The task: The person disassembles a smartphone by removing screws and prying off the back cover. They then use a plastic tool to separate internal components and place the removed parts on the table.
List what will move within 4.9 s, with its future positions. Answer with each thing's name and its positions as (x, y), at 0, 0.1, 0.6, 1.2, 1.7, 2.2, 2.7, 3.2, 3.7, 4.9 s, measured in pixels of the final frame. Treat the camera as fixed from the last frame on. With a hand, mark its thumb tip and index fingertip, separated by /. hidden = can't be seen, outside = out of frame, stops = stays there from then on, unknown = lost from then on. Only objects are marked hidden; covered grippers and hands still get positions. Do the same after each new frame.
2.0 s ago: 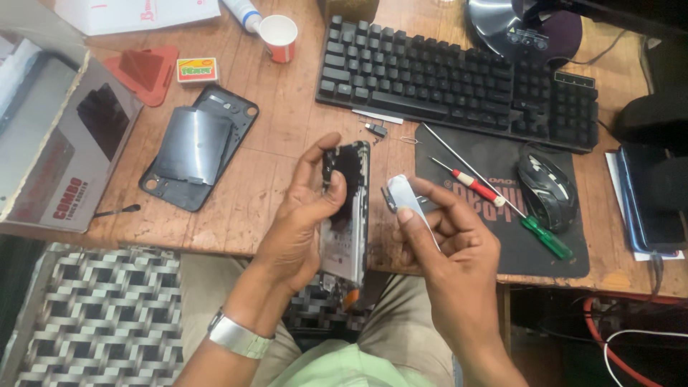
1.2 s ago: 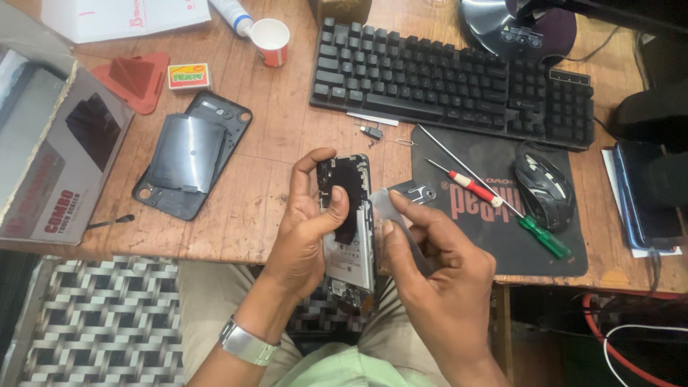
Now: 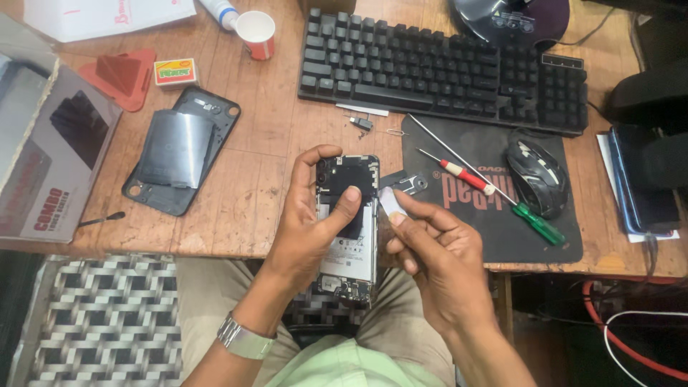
opened smartphone body: (347, 230) (347, 230) (356, 232) (349, 232) (349, 231) (342, 229) (346, 227) (334, 216) (324, 206) (322, 204)
flat silver pry tool: (400, 218) (401, 217) (401, 205) (404, 220) (410, 218) (394, 229) (398, 226) (389, 206) (377, 197) (378, 214)
black motherboard cover with camera lenses: (347, 180) (348, 179) (357, 181) (350, 182) (349, 180) (341, 179) (341, 181) (337, 169) (332, 163) (326, 159)
left hand: (359, 191)/(341, 151) (358, 191)/(342, 151) (372, 199)/(350, 156) (360, 193)/(344, 151) (357, 194)/(347, 155) (352, 199)/(338, 151) (362, 201)/(336, 157) (358, 190)/(339, 146) (353, 183)/(336, 139) (348, 180)/(335, 138)
right hand: (400, 223)/(396, 197) (399, 225)/(396, 198) (406, 219)/(403, 198) (399, 226)/(400, 204) (400, 223)/(405, 193) (384, 232)/(392, 197) (388, 228)/(393, 197) (387, 214)/(385, 186) (373, 203)/(370, 181) (367, 183)/(352, 183)

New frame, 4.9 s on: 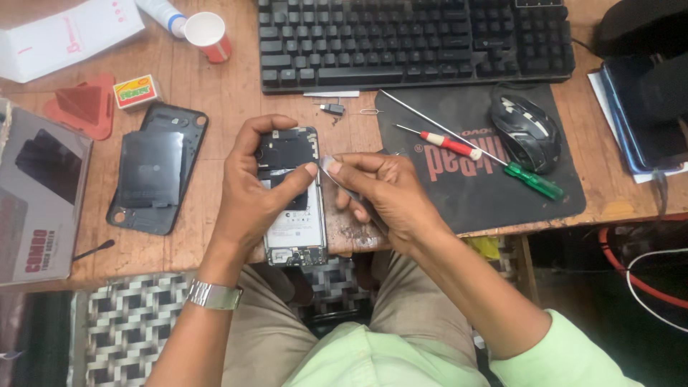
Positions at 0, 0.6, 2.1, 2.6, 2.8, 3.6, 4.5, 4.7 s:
flat silver pry tool: (355, 197) (354, 196) (351, 197) (333, 167) (337, 163) (359, 169) stops
black motherboard cover with camera lenses: (287, 151) (286, 148) (288, 149) (288, 151) (294, 152) (310, 161) (317, 175) (318, 173)
left hand: (313, 168)/(292, 127) (311, 169)/(292, 123) (316, 177)/(291, 128) (317, 177)/(296, 128) (319, 178)/(300, 128) (329, 192)/(313, 140) (317, 208)/(323, 158) (316, 206)/(326, 155)
right hand: (335, 168)/(324, 169) (332, 166)/(322, 168) (330, 161)/(328, 168) (325, 159)/(319, 155) (329, 155)/(323, 153) (357, 165)/(352, 167) (361, 169)/(353, 176) (363, 171)/(356, 168)

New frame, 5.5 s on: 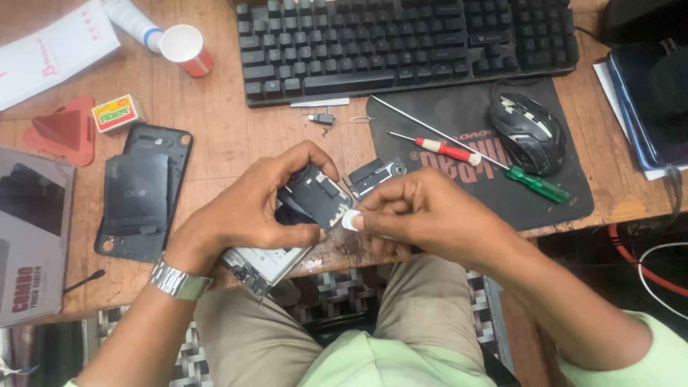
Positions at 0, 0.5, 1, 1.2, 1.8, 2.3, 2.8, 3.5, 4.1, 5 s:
opened smartphone body: (286, 230) (283, 226) (281, 223) (282, 224) (282, 225) (284, 228) (284, 216) (285, 222) (275, 227) (268, 236)
flat silver pry tool: (354, 220) (358, 204) (374, 243) (373, 246) (371, 245) (367, 240) (356, 197) (351, 202) (348, 209) (356, 220)
black motherboard cover with camera lenses: (317, 197) (313, 189) (308, 185) (310, 185) (309, 185) (311, 187) (316, 183) (311, 193) (305, 203) (306, 219)
left hand: (314, 233)/(328, 179) (312, 230)/(325, 173) (311, 228)/(320, 169) (309, 226)/(319, 169) (311, 227)/(320, 169) (314, 228)/(321, 168) (311, 223)/(320, 157) (313, 228)/(291, 136) (325, 242)/(277, 154) (328, 250)/(262, 182)
right hand: (362, 219)/(357, 226) (365, 207)/(358, 214) (353, 206)/(350, 212) (353, 202)/(348, 210) (353, 203)/(351, 207) (352, 195)/(345, 200) (355, 204)/(353, 200) (348, 212)/(348, 211) (346, 218)/(347, 221) (357, 228)/(350, 222)

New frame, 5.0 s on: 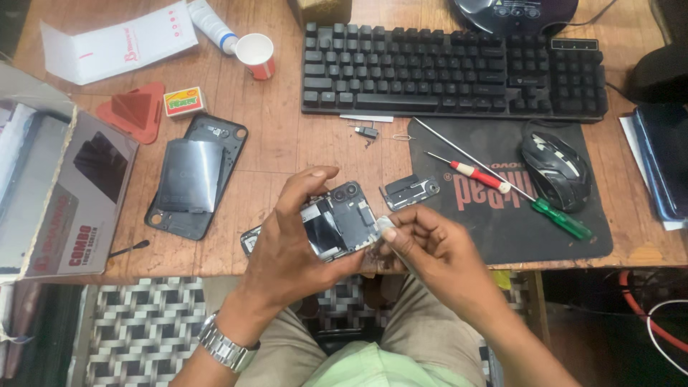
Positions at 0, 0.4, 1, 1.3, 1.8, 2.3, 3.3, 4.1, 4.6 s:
opened smartphone body: (314, 228) (322, 233) stops
flat silver pry tool: (387, 228) (413, 262) (395, 239) (392, 229) (405, 238) (407, 247) (415, 254) stops
black motherboard cover with camera lenses: (349, 217) (354, 226) (360, 231) stops
left hand: (362, 250)/(320, 178) (366, 264)/(327, 194) (364, 266)/(355, 225) (364, 264)/(357, 223) (365, 264)/(353, 221) (370, 262)/(350, 197) (365, 269)/(354, 219) (364, 267)/(350, 233) (368, 266)/(352, 237)
right hand: (388, 235)/(380, 229) (391, 239)/(379, 231) (390, 236)/(380, 228) (392, 237)/(388, 219) (396, 225)/(391, 212) (392, 225)/(387, 220) (394, 230)/(388, 226) stops

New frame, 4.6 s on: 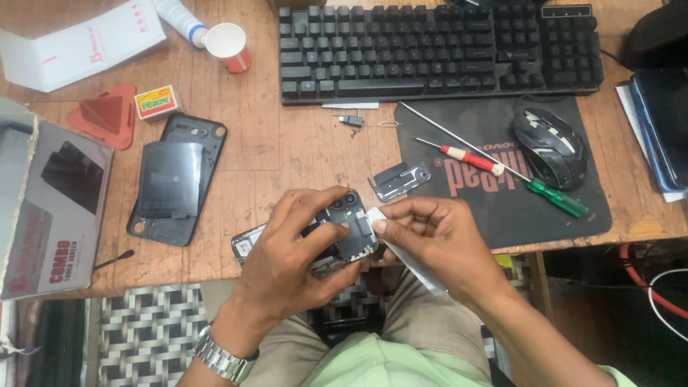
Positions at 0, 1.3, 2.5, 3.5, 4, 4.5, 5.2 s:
opened smartphone body: (310, 236) (311, 239) (300, 242) (295, 248) (295, 236) (295, 224) (294, 220)
flat silver pry tool: (404, 253) (394, 239) (375, 219) (383, 228) (386, 218) (399, 207) (492, 184)
black motherboard cover with camera lenses: (348, 228) (351, 230) (344, 223) (350, 229) (353, 217) (359, 201) (470, 99)
left hand: (356, 264)/(338, 237) (355, 265)/(341, 228) (357, 264)/(324, 192) (356, 270)/(315, 190) (354, 275)/(330, 177) (321, 230)/(308, 188) (315, 226)/(293, 182)
right hand: (380, 228)/(372, 221) (377, 223)/(368, 215) (350, 235)/(361, 225) (359, 241)/(364, 232) (364, 228)/(368, 220) (375, 219)/(388, 212) (469, 133)/(478, 141)

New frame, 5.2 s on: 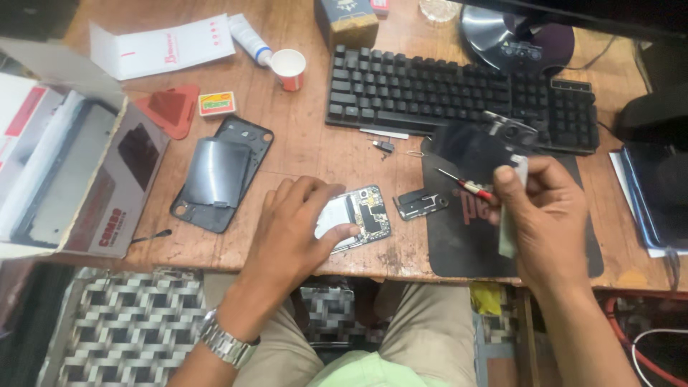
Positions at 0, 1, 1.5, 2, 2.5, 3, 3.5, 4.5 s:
opened smartphone body: (335, 223) (320, 220) (322, 219) (336, 222) (339, 229) (325, 220) (333, 216) (338, 203)
flat silver pry tool: (510, 215) (436, 163) (400, 138) (450, 211) (453, 211) hidden hidden (453, 227)
black motherboard cover with camera lenses: (497, 145) (224, 150) (237, 150) stops
small black speaker cover plate: (420, 203) (420, 203) (420, 203) (420, 203) (420, 203) (411, 201) (384, 155) (191, 210)
left hand: (354, 230)/(340, 189) (343, 223)/(330, 188) (353, 242)/(330, 188) (348, 256)/(338, 184) (331, 213)/(315, 181) (316, 204)/(297, 173) (316, 201)/(294, 172) (329, 214)/(307, 186)
right hand: (496, 171)/(501, 179) (265, 149)/(251, 144) (389, 126)/(388, 120) (453, 229)/(450, 201) (442, 221)/(454, 196) (424, 217)/(418, 177) (390, 170)/(404, 138) (205, 207)/(197, 173)

